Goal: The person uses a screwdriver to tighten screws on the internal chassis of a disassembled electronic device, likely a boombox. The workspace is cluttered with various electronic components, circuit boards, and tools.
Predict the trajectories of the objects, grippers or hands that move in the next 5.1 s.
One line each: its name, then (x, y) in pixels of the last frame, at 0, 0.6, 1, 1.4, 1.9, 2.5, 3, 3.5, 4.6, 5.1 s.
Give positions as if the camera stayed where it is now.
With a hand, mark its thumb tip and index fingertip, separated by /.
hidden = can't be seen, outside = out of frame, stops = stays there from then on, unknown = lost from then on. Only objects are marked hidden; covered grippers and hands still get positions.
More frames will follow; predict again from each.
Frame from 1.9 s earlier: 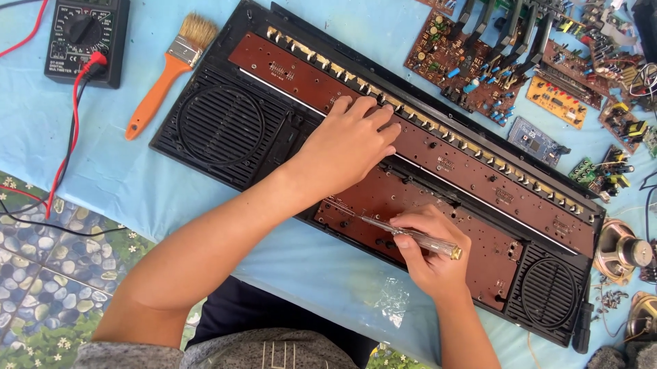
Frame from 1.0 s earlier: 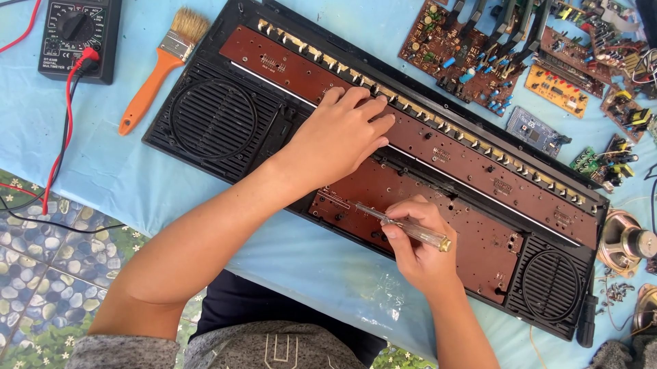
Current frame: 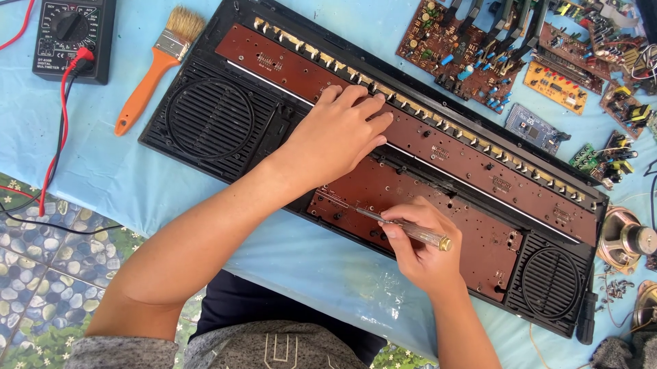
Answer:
clear screwdriver with gold cap: (404, 227) (390, 227) (390, 233) (390, 229) (401, 228) (390, 224) (412, 223) (426, 219) (409, 209) (413, 217)
right hand: (386, 224)/(385, 219) (377, 225)/(375, 218) (374, 229)/(373, 221) (378, 225)/(374, 219) (384, 222)/(382, 219) (383, 225)/(381, 218) (401, 221)/(396, 212) (412, 212)/(419, 212) (409, 209)/(439, 179) (415, 217)/(460, 192)

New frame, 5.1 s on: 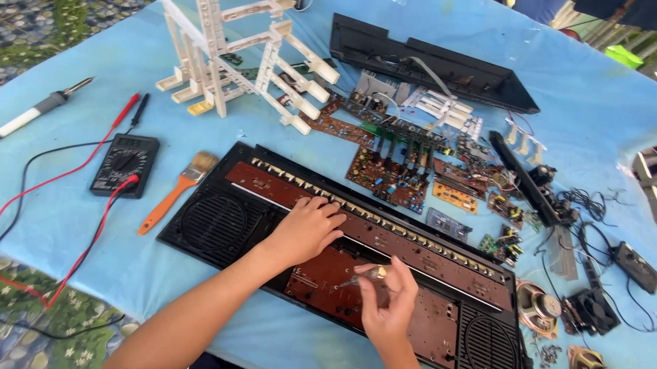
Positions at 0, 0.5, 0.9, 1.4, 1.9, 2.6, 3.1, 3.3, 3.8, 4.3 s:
clear screwdriver with gold cap: (363, 278) (358, 279) (353, 277) (351, 289) (349, 286) (359, 283) (364, 280) (364, 277) (365, 284) (386, 263)
right hand: (365, 279)/(389, 256) (351, 281)/(363, 277) (350, 281)/(355, 278) (342, 288)/(354, 287) (345, 290)/(349, 281) (349, 282)/(360, 271) (352, 279)/(362, 275) (356, 277)/(360, 270) (355, 281)/(364, 275) (381, 262)/(382, 255)

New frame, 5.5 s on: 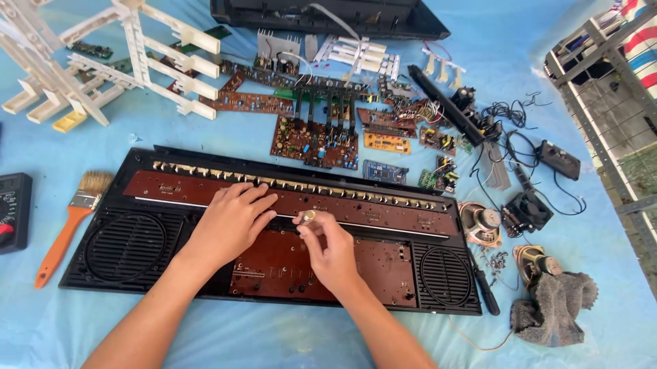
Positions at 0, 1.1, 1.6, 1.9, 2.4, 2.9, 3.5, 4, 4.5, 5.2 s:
clear screwdriver with gold cap: (304, 220) (307, 208) (309, 209) (305, 210) (306, 213) (310, 212) (311, 210) (313, 209) (318, 207) (320, 218)
left hand: (271, 216)/(273, 203) (270, 214)/(272, 201) (269, 206)/(271, 187) unknown
right hand: (301, 226)/(302, 219) (306, 220)/(300, 216) (305, 220)/(299, 216) (301, 222)/(294, 221) (302, 223)/(298, 223) (304, 223)/(302, 224) (306, 222)/(303, 224) (305, 221)/(309, 203) (306, 221)/(311, 207) (319, 215)/(315, 207)

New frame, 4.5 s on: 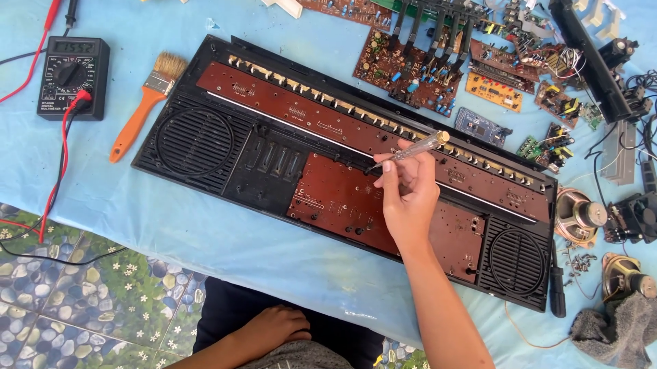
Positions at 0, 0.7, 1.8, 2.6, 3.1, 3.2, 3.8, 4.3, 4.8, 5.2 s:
clear screwdriver with gold cap: (408, 152) (410, 166) (458, 177) (463, 192) (458, 199) (455, 198) (449, 195) (446, 199) (456, 208) (452, 208)
left hand: (311, 336)/(308, 331) (307, 331)/(313, 324) outside/(343, 364) (372, 174)/(373, 139) (363, 163)/(374, 141) stops
right hand: (389, 165)/(398, 150) (412, 162)/(405, 152) (458, 174)/(491, 163) (464, 189)/(495, 174) (460, 197)/(486, 190) (459, 196)/(496, 196) (465, 201)/(467, 177) (450, 201)/(451, 193) (456, 210)/(489, 211) (448, 214)/(482, 209)

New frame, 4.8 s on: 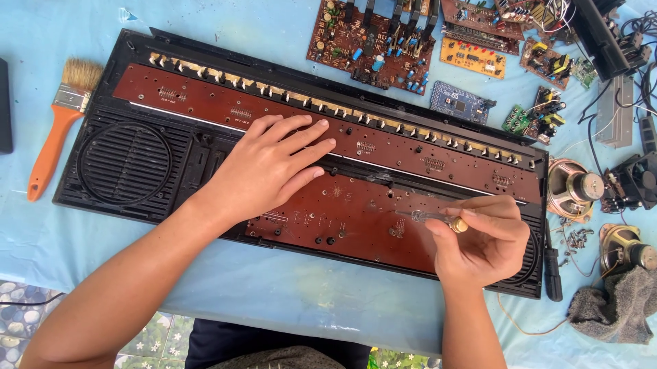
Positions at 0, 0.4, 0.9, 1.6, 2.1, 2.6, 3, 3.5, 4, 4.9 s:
clear screwdriver with gold cap: (431, 218) (426, 220) (430, 206) (421, 214) (414, 226) (422, 212) (422, 211) (424, 210) stops
right hand: (431, 221)/(470, 220) (423, 228)/(461, 219) (453, 209)/(453, 184) (424, 217)/(430, 199) (390, 232)/(427, 224) (429, 216)/(434, 202) (426, 213)/(433, 198) (428, 212)/(446, 191) (448, 213)/(459, 197) (458, 213)/(460, 196)

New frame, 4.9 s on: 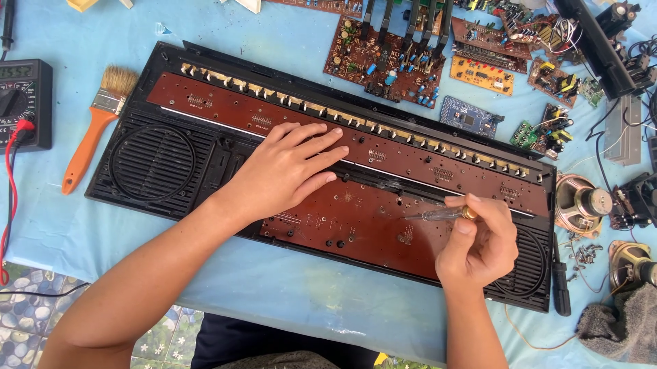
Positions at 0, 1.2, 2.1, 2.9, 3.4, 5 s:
right hand: (467, 218)/(469, 202) (458, 220)/(468, 207) (442, 226)/(443, 208) (451, 222)/(443, 193) (460, 210)/(474, 192) (462, 210)/(471, 194)

